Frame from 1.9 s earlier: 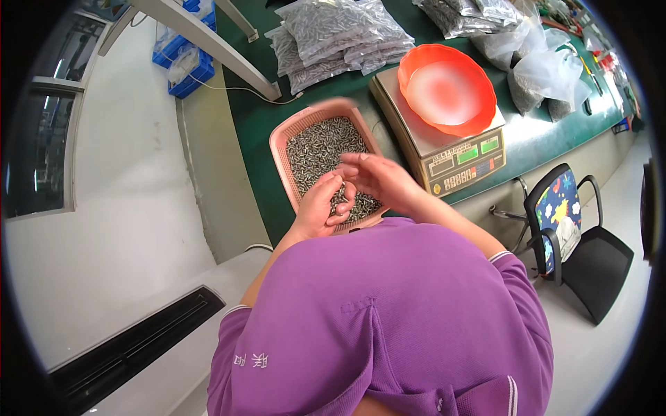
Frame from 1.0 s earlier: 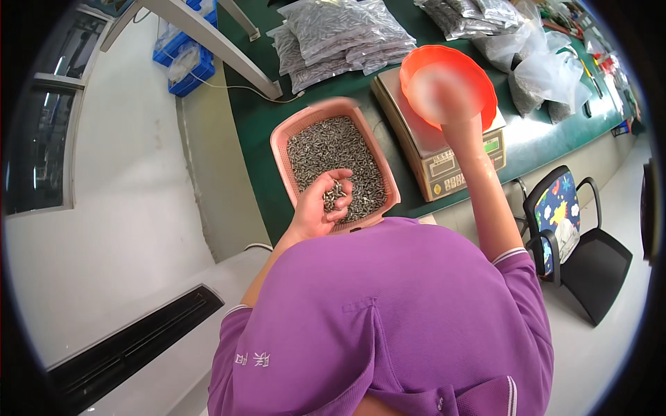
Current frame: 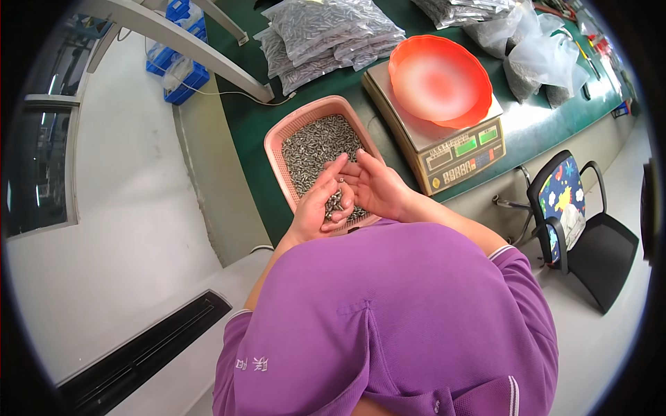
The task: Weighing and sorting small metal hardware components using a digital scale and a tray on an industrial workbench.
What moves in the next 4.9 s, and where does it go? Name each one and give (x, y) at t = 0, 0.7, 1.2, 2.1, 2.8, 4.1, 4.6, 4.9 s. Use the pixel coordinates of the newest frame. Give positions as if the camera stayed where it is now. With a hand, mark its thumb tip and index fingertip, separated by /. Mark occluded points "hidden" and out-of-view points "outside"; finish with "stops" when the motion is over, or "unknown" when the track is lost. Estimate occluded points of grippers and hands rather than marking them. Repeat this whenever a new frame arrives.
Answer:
left hand: (334, 181)/(344, 158) (328, 184)/(339, 174) (336, 182)/(348, 162) (332, 184)/(343, 175) (336, 183)/(349, 167) (336, 174)/(350, 168) (338, 185)/(350, 165) (334, 183)/(346, 170)
right hand: (361, 151)/(332, 166) (405, 102)/(400, 86) (358, 154)/(332, 167) (389, 120)/(380, 106) (356, 161)/(336, 175) (360, 157)/(334, 166) (363, 160)/(343, 168) (368, 152)/(348, 153)

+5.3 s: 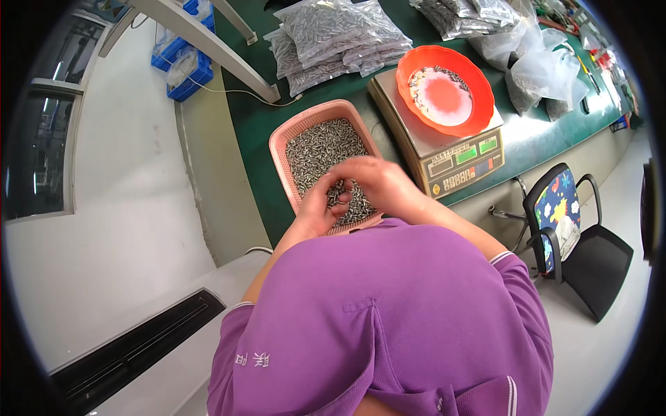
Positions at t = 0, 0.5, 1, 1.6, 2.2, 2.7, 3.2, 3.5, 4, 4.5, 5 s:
left hand: (333, 178)/(344, 176) (337, 179)/(350, 175) (337, 177)/(352, 171) (330, 172)/(340, 178) (336, 180)/(348, 175) (343, 175)/(358, 172) (339, 175)/(354, 167) (328, 175)/(336, 172) (334, 178)/(347, 174) (345, 183)/(355, 167) (329, 183)/(341, 174)
right hand: (364, 177)/(342, 166) (394, 124)/(383, 116) (366, 161)/(342, 164) (362, 194)/(332, 176) (421, 107)/(412, 94) (372, 150)/(346, 155) (363, 166)/(342, 162) (356, 182)/(339, 170) (434, 106)/(433, 90) (366, 157)/(337, 163) (420, 114)/(412, 100)

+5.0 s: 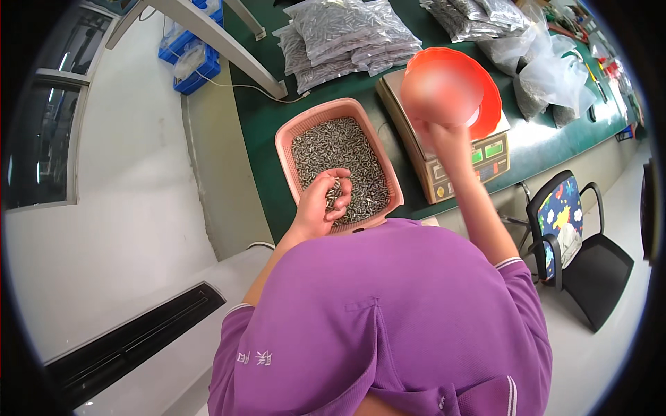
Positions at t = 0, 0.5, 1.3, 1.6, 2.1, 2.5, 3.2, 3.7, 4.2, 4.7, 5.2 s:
left hand: (334, 182)/(346, 173) (347, 183)/(360, 169) (343, 184)/(354, 176) (344, 178)/(357, 173) (345, 179)/(359, 167) (340, 173)/(356, 162) (342, 181)/(351, 172) (343, 183)/(354, 169) (343, 182)/(354, 170) (344, 182)/(356, 168) (332, 179)/(347, 168)
right hand: (427, 116)/(419, 101) (369, 155)/(346, 158) (433, 108)/(430, 90) (372, 152)/(355, 149) (368, 158)/(342, 163) (366, 162)/(348, 160) (366, 154)/(349, 153) (365, 161)/(343, 158) (411, 116)/(405, 101) (366, 155)/(338, 160) (435, 95)/(427, 78)

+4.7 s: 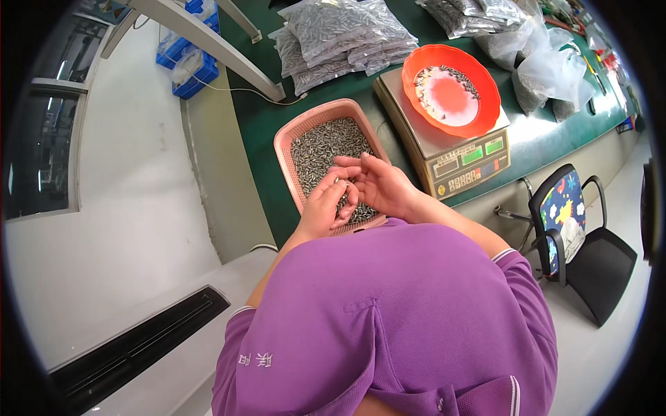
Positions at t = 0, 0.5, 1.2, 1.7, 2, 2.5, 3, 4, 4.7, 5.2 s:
right hand: (365, 155)/(337, 161) (433, 93)/(424, 77) (366, 158)/(349, 157) (432, 98)/(430, 80) (366, 153)/(341, 161) (388, 135)/(378, 123) (378, 141)/(364, 136) (362, 160)/(340, 164) (395, 124)/(388, 111) (365, 156)/(341, 165)

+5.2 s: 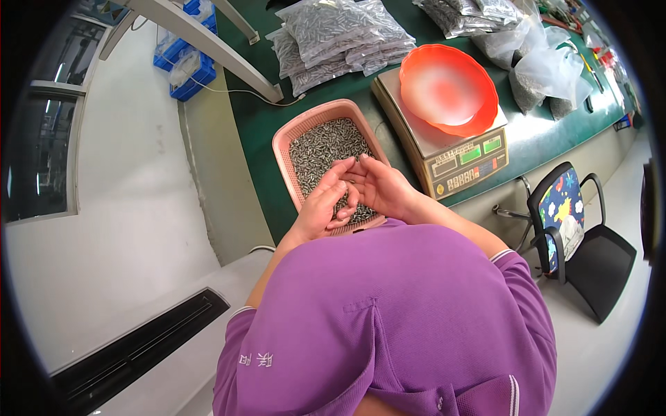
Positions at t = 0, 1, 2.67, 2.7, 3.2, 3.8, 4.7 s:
handful of small metal parts: (340, 203) (336, 200) (333, 190) (333, 190) (329, 197) (332, 197) (346, 196)
left hand: (343, 183)/(353, 163) (340, 186)/(349, 178) (330, 171)/(337, 164) (329, 171)/(336, 164) (323, 179)/(331, 176) (326, 180)/(338, 182) (344, 178)/(358, 173)
right hand: (364, 156)/(340, 166) (380, 140)/(367, 135) (360, 165)/(341, 173) (360, 165)/(341, 173) (347, 195)/(326, 183) (436, 103)/(432, 89) (366, 159)/(340, 165)

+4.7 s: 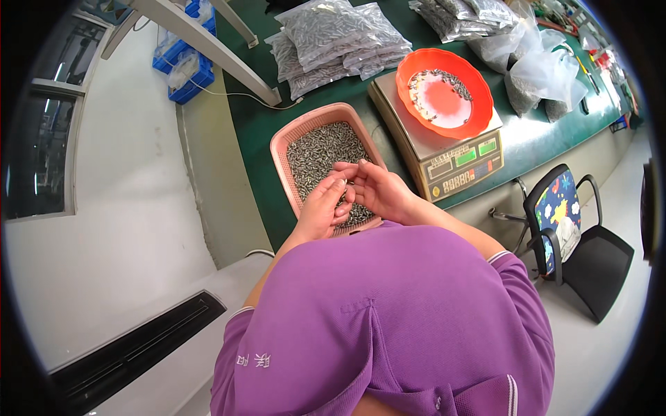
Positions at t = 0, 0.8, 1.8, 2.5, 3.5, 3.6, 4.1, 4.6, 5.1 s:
handful of small metal parts: (342, 198) (336, 195) (333, 196) (340, 199) (345, 198) (344, 197) (345, 198) (329, 196) (333, 208)
left hand: (340, 180)/(354, 175) (336, 184)/(347, 177) (330, 176)/(345, 174) (342, 181)/(355, 173) (345, 184)/(357, 176) (345, 185)/(356, 176) (345, 186)/(355, 172) (330, 180)/(339, 174) (332, 184)/(339, 184)
right hand: (362, 161)/(337, 168) (428, 101)/(425, 83) (380, 145)/(369, 131) (364, 160)/(338, 167) (364, 160)/(340, 165) (362, 163)/(337, 169) (363, 164)/(338, 169) (360, 166)/(344, 157) (349, 212)/(326, 192)

